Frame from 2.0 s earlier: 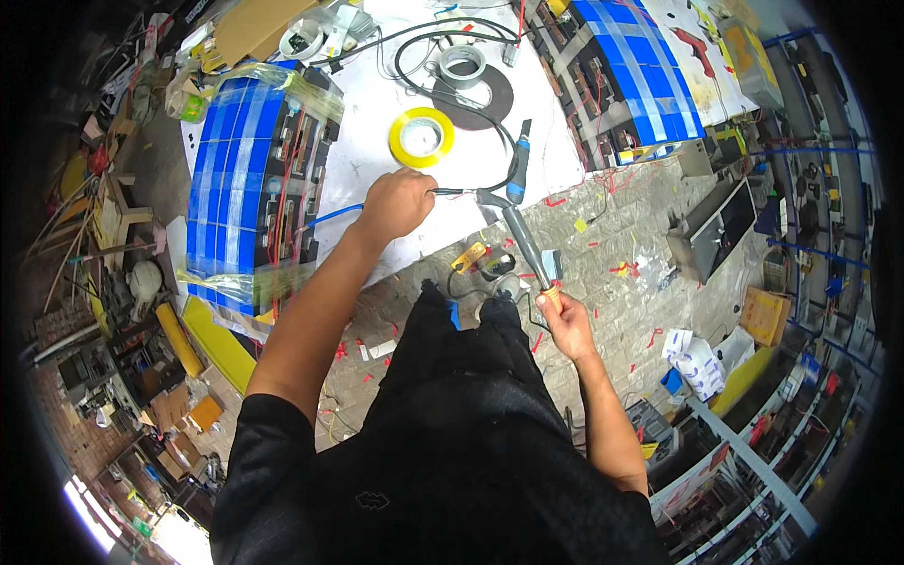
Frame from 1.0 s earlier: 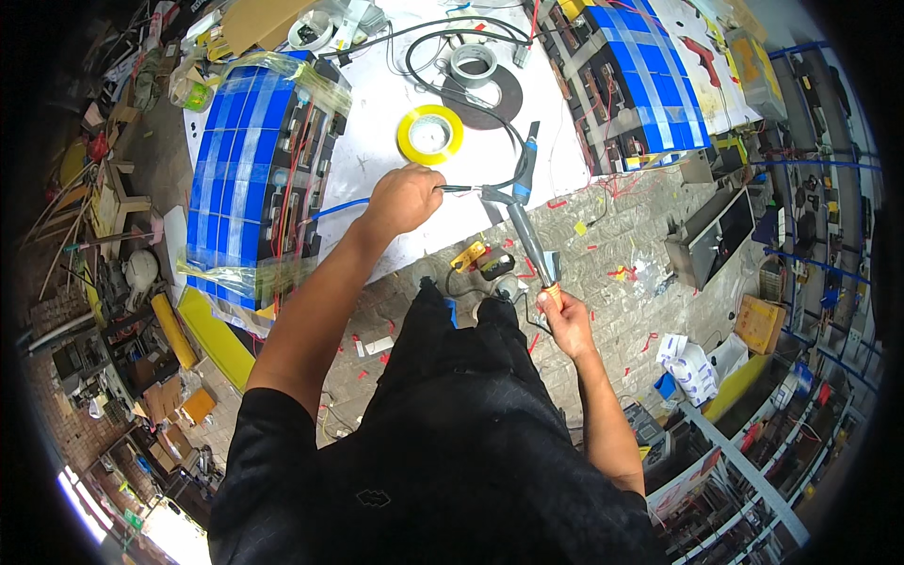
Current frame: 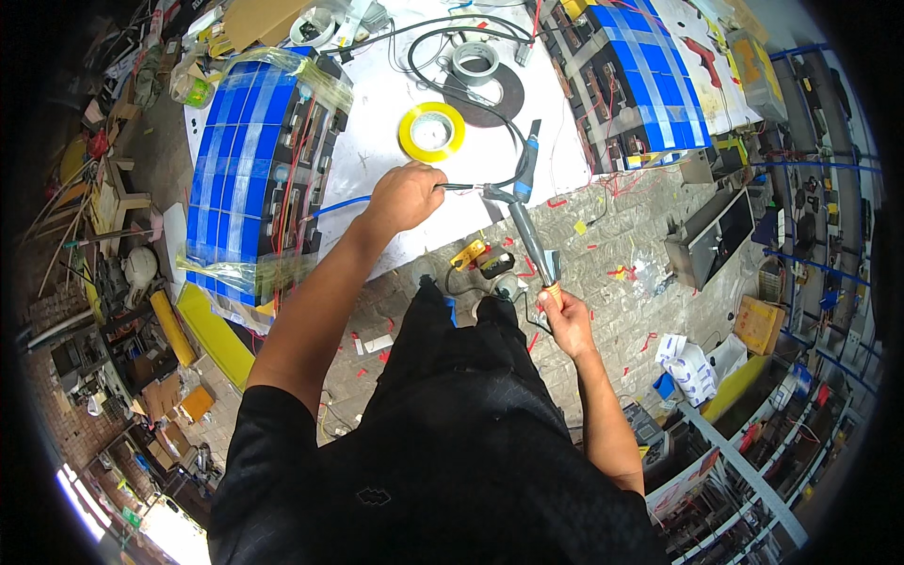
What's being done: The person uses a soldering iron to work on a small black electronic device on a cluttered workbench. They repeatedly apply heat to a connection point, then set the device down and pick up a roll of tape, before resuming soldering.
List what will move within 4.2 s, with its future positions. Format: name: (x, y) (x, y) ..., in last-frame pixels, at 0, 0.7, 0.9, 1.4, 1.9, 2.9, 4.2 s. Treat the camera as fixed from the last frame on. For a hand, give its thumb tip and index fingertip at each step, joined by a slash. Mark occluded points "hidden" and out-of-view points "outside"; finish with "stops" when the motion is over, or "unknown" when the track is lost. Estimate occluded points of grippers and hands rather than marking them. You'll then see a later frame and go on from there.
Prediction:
large soldering iron with orange handle: (534, 250) (535, 252) (535, 252) (537, 251) (547, 252) (549, 265) (542, 261)
right hand: (540, 295)/(541, 309) (541, 296)/(539, 307) (540, 297)/(540, 308) (540, 299)/(541, 309) (551, 302)/(549, 312) (555, 314)/(554, 327) (549, 309)/(549, 325)

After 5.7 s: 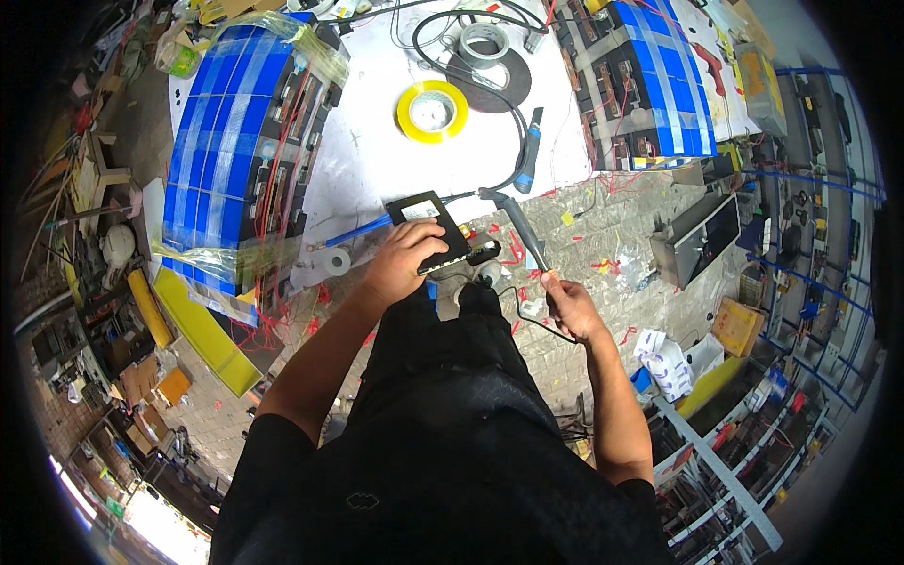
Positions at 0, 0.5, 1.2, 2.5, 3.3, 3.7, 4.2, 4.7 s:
left hand: (422, 264)/(440, 251) (427, 270)/(447, 261) (434, 271)/(450, 262) (436, 269)/(448, 261) (429, 265)/(445, 255) (427, 263)/(444, 248) (424, 281)/(410, 249) (427, 244)/(417, 231)

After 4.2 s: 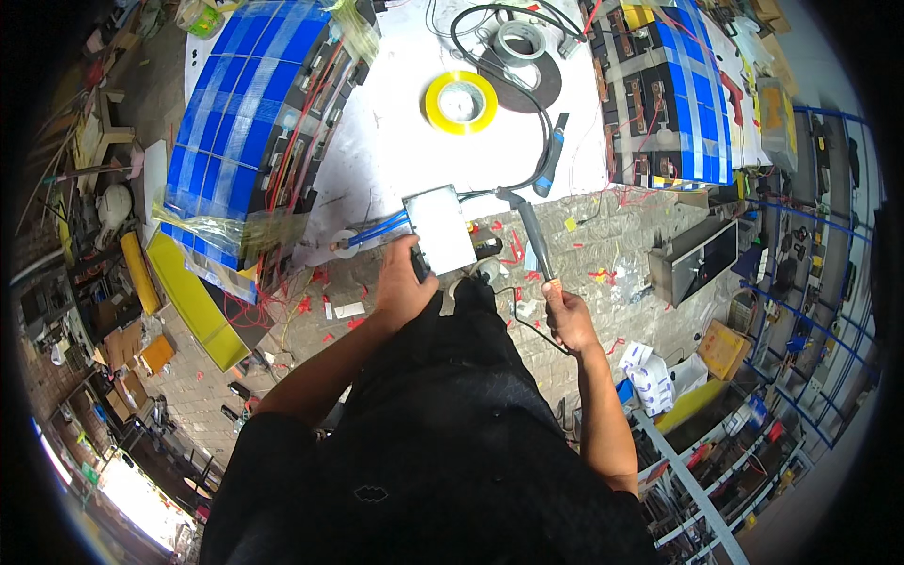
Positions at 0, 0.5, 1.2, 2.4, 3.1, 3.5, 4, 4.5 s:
black electronic device with blue leads: (441, 230) (440, 229) (435, 217) (436, 209) (435, 210) (437, 210) (446, 209) (447, 206)
left hand: (430, 273)/(419, 238) (436, 235)/(427, 221) (427, 231)/(429, 224) (427, 227)/(423, 209) (424, 227)/(421, 211) (424, 229)/(419, 212) (431, 228)/(429, 215) (424, 213)/(431, 205)
right hand: (545, 285)/(549, 310) (549, 281)/(552, 309) (550, 282)/(553, 310) (563, 270)/(569, 304) (563, 270)/(569, 301) (570, 264)/(576, 294) (569, 270)/(574, 298) (556, 271)/(558, 300)

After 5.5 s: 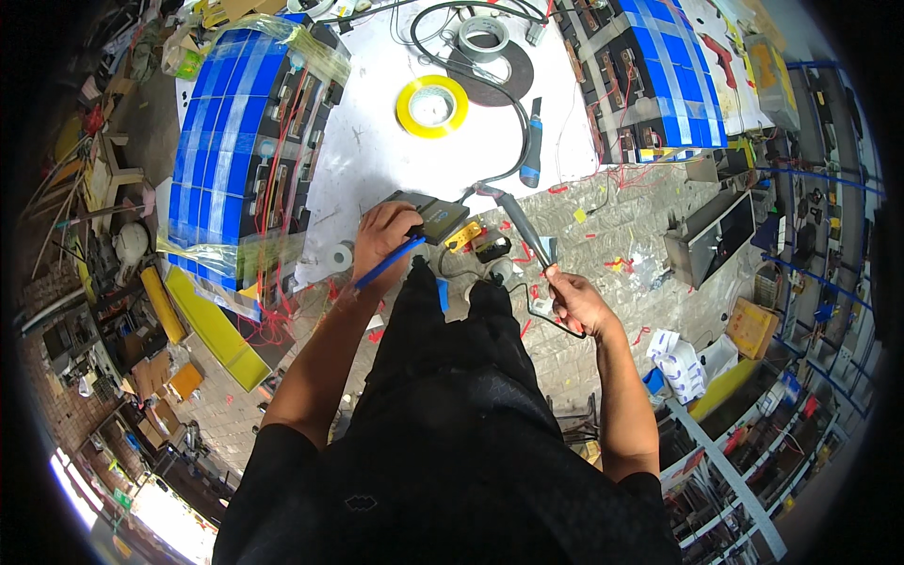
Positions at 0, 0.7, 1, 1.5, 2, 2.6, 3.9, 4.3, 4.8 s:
large soldering iron with orange handle: (530, 237) (528, 237) (527, 240) (521, 241) (521, 240) (521, 241) (541, 285) stops
black electronic device with blue leads: (428, 216) (428, 217) (428, 217) (428, 208) (430, 202) (430, 201) (411, 211) stops
left hand: (409, 231)/(417, 220) (403, 234)/(416, 219) (404, 232)/(415, 218) (404, 219)/(412, 208) (399, 215)/(409, 201) (401, 213)/(408, 200) (403, 234)/(431, 222) (409, 232)/(434, 219) (450, 235)/(443, 220)
right hand: (550, 268)/(557, 297) (546, 272)/(553, 298) (543, 273)/(549, 300) (533, 277)/(535, 301) (531, 277)/(530, 300) (530, 277)/(529, 303) (549, 322)/(550, 344) stops

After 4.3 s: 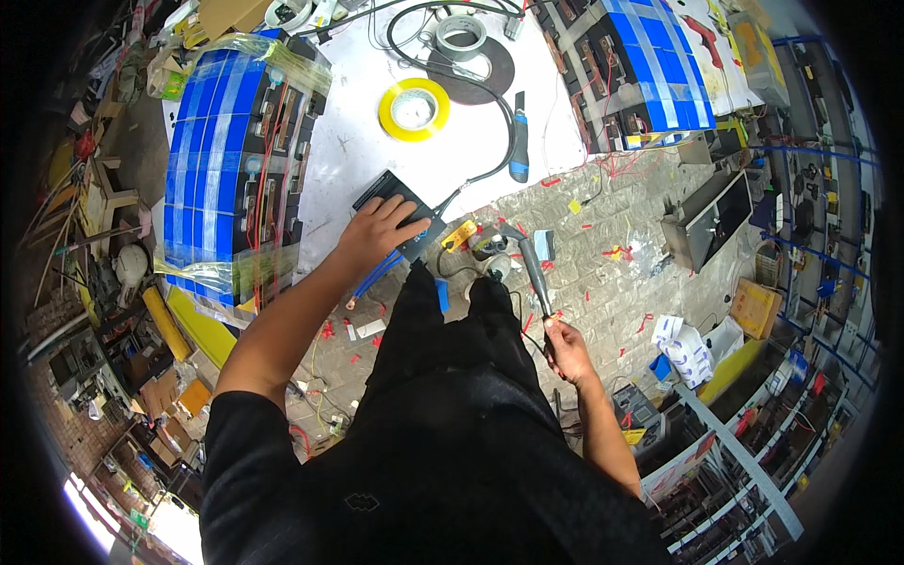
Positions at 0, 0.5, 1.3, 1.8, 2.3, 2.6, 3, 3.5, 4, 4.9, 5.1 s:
large soldering iron with orange handle: (538, 281) (541, 277) (528, 255) (514, 243) (517, 240) (517, 240) (522, 237) (508, 250) stops
left hand: (400, 236)/(425, 221) (442, 236)/(435, 221) (442, 176)/(433, 177) (454, 165)/(450, 162) (455, 165)/(451, 163) (454, 164)/(451, 163) (456, 163)/(451, 163) (455, 161)/(449, 163) (455, 163)/(449, 164) (444, 173)/(439, 174) (436, 189)/(431, 191)
right hand: (548, 320)/(549, 342) (550, 318)/(551, 340) (541, 297)/(541, 316) (526, 283)/(530, 298) (529, 281)/(533, 296) (532, 279)/(535, 294) (538, 280)/(546, 286) (545, 297)/(556, 291) (529, 298)/(540, 289) (526, 304)/(539, 296) (526, 305)/(538, 300)

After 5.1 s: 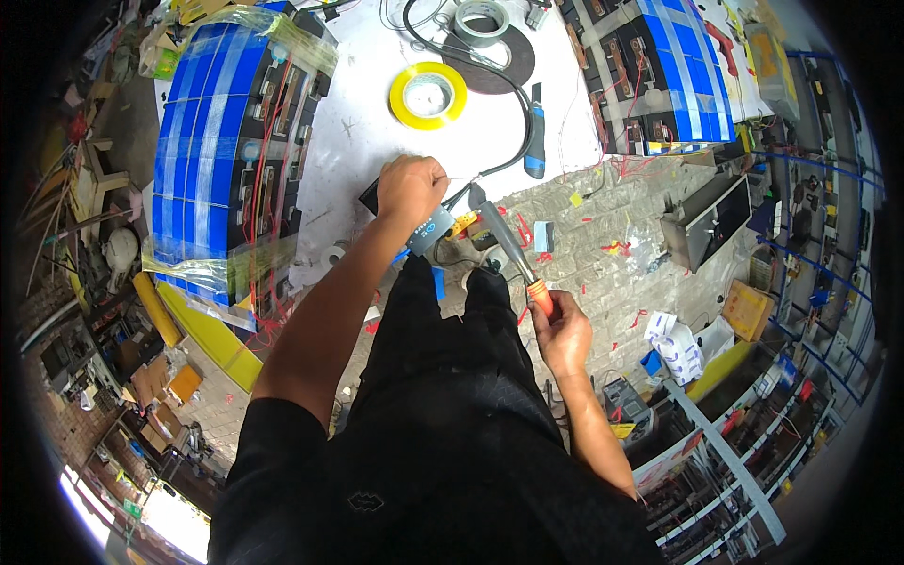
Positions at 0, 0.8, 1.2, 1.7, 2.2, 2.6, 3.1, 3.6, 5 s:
large soldering iron with orange handle: (514, 250) (530, 238) (537, 231) (537, 229) (536, 231) (559, 248) (567, 255) (576, 256) (540, 246)
left hand: (445, 181)/(439, 182) (444, 204)/(439, 206) (442, 202)/(437, 204) (443, 201)/(439, 203) (444, 200)/(439, 200) (447, 224)/(431, 185) (421, 236)/(424, 192) (413, 224)/(419, 190) (338, 268)/(323, 271)
right hand: (534, 305)/(547, 300) (542, 288)/(545, 292) (554, 274)/(559, 288) (555, 272)/(560, 285) (554, 278)/(556, 282) (571, 301)/(567, 303) (581, 311)/(576, 313) (589, 313)/(584, 314) (556, 293)/(556, 310)

